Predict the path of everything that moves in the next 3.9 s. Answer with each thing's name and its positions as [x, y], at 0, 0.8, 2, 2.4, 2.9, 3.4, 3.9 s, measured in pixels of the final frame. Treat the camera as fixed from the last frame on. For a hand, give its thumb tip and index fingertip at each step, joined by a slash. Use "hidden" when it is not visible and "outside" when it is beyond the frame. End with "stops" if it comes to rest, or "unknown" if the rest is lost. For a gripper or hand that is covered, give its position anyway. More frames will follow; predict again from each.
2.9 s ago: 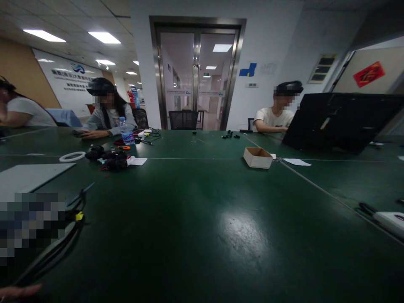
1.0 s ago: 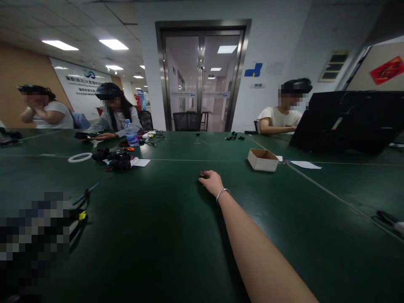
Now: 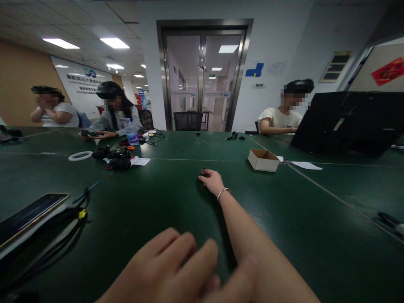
left hand: [198, 265]/[224, 246] [198, 173]/[204, 169] [199, 174]/[200, 171] [198, 171]/[199, 173] [197, 169]/[197, 173] [196, 168]/[195, 174] [197, 169]/[197, 170]
right hand: [199, 177]/[200, 175] [201, 179]/[198, 174] [206, 173]/[204, 167] stops

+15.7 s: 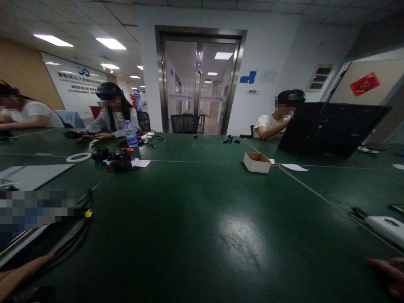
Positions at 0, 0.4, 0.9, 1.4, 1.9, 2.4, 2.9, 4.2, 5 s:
small black plastic part with metal screw: hidden hidden [173, 190] [201, 175] [202, 173] stops

